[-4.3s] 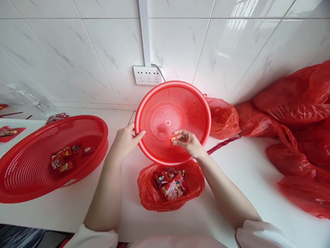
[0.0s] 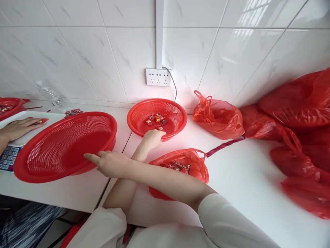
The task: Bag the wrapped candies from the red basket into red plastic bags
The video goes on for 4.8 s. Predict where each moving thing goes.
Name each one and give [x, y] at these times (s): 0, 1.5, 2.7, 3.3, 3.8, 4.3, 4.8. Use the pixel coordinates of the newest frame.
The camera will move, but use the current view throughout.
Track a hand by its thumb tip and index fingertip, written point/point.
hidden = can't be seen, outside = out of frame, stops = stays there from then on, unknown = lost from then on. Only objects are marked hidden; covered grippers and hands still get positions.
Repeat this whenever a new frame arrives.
red plastic mesh basket: [67, 147] [83, 142] stops
red plastic bag filled with candies: [178, 172] [202, 175] [191, 152] [194, 164] [208, 149] [203, 166] [247, 168]
left hand: [161, 139]/[165, 139] [208, 142]/[210, 135] [186, 149]/[192, 145] [182, 140]/[188, 140] [166, 138]/[163, 141] [176, 145]/[173, 146] [172, 144]/[169, 145]
right hand: [100, 166]/[90, 160] [200, 143]/[191, 142] [199, 152]/[196, 152] [198, 137]/[189, 141] [234, 133]/[232, 141] [182, 167]/[180, 149] unknown

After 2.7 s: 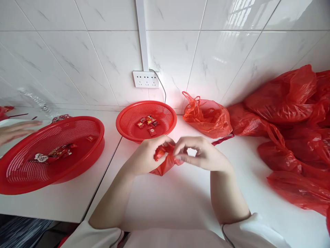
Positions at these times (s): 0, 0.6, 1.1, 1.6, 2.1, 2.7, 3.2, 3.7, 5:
red plastic bag filled with candies: [166, 158] [167, 170] [185, 153] [184, 170] [227, 168] [274, 167] [274, 167] [274, 167] hidden
thin red plastic bag: hidden hidden hidden hidden hidden [211, 121] [211, 117] [188, 130] [186, 157]
left hand: [169, 153]/[175, 149] [164, 145]/[169, 145] [149, 143]/[147, 146] [160, 149]/[159, 150] [156, 148]/[155, 149] [157, 148]/[156, 150] [157, 147]/[157, 150] [176, 147]/[167, 122] [187, 178]/[188, 179]
right hand: [179, 156]/[176, 157] [178, 141]/[172, 145] [216, 135]/[216, 142] [170, 170]/[169, 152] unknown

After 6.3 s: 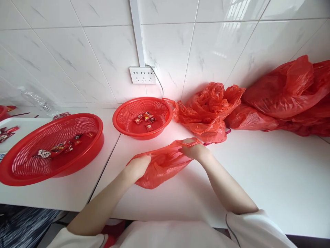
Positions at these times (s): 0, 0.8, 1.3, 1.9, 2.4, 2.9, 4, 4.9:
red plastic mesh basket: [142, 118] [142, 118] [142, 118] [142, 118] [142, 118] [145, 114] [146, 104] [156, 105]
thin red plastic bag: [162, 164] [157, 166] [160, 164] [160, 160] [161, 155] stops
red candy with round white logo: [149, 127] [149, 127] [149, 127] [149, 127] [149, 127] [149, 123] [163, 140] [168, 149]
dark red candy with white lettering: hidden hidden hidden hidden hidden [139, 103] [149, 131] [153, 135]
small red and gold candy: hidden hidden hidden hidden hidden [136, 110] [144, 136] [149, 141]
small dark wrapped candy: hidden hidden hidden hidden hidden [155, 113] [160, 130] [161, 131]
red, white and gold snack packet: [147, 116] [147, 116] [147, 116] [147, 116] [147, 116] [147, 103] [153, 122] [158, 124]
right hand: [179, 150]/[181, 153] [172, 158]/[162, 162] [183, 170]/[171, 149] [183, 164]/[174, 156] [174, 149]/[168, 139] [176, 141]/[169, 135] [164, 138]/[161, 137] [162, 139]/[158, 136]

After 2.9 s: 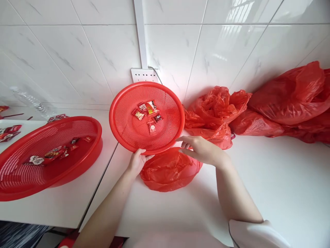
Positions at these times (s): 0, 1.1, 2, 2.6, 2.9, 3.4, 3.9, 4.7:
red plastic mesh basket: [147, 118] [148, 107] [158, 109] [150, 107] [154, 108] [147, 109] [148, 109] [147, 106]
red candy with round white logo: [152, 127] [168, 147] [174, 159] stops
dark red candy with white lettering: [142, 108] [153, 139] [158, 144] [168, 143] [173, 172] stops
small red and gold candy: [138, 114] [147, 142] [152, 148] [154, 140] [156, 141] [164, 146] [173, 166] [173, 166]
small dark wrapped candy: [158, 118] [164, 136] [165, 136] [165, 137] [167, 139] [163, 138] [163, 137] [169, 145]
red, white and gold snack packet: [151, 107] [157, 128] [162, 130] [158, 128] [160, 129] [158, 129] stops
left hand: [146, 149]/[148, 148] [149, 151]/[151, 142] [153, 154]/[155, 145] [150, 151]/[149, 139] [152, 153]/[154, 144] [148, 151]/[151, 143] [148, 151]/[150, 144] [146, 151]/[146, 140]
right hand: [182, 149]/[175, 142] [169, 146]/[166, 145] [167, 146]/[162, 143] [173, 144]/[170, 145] [171, 147]/[168, 146] [168, 150]/[159, 144] [174, 147]/[176, 153] [169, 146]/[167, 148]

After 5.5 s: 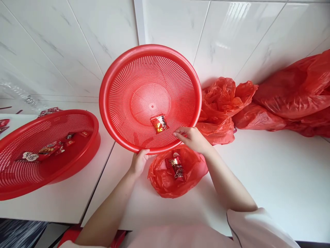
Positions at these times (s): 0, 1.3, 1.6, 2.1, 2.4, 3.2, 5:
red plastic mesh basket: [151, 100] [137, 105] [137, 105] [141, 106] [142, 105] [147, 105] outside
red, white and gold snack packet: [159, 124] [172, 136] [179, 129] [181, 123] [184, 127] [186, 173] hidden
left hand: [149, 149]/[152, 141] [142, 144]/[142, 140] [142, 144]/[142, 141] [144, 145]/[145, 142] [145, 145]/[146, 142] [145, 144]/[148, 141] unknown
right hand: [175, 134]/[174, 136] [178, 134]/[174, 133] [184, 125]/[181, 125] [182, 126]/[179, 122] [186, 127]/[184, 127] [181, 141]/[175, 126] [124, 181]/[125, 165]

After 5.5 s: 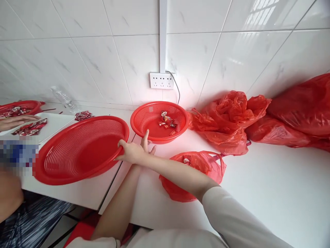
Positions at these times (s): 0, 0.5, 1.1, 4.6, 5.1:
red plastic mesh basket: [81, 149] [86, 143] stops
thin red plastic bag: [190, 176] [190, 176] [192, 175] [164, 161] [164, 161]
right hand: [114, 160]/[118, 147] [156, 168]/[145, 157] [218, 161]/[216, 163] unknown

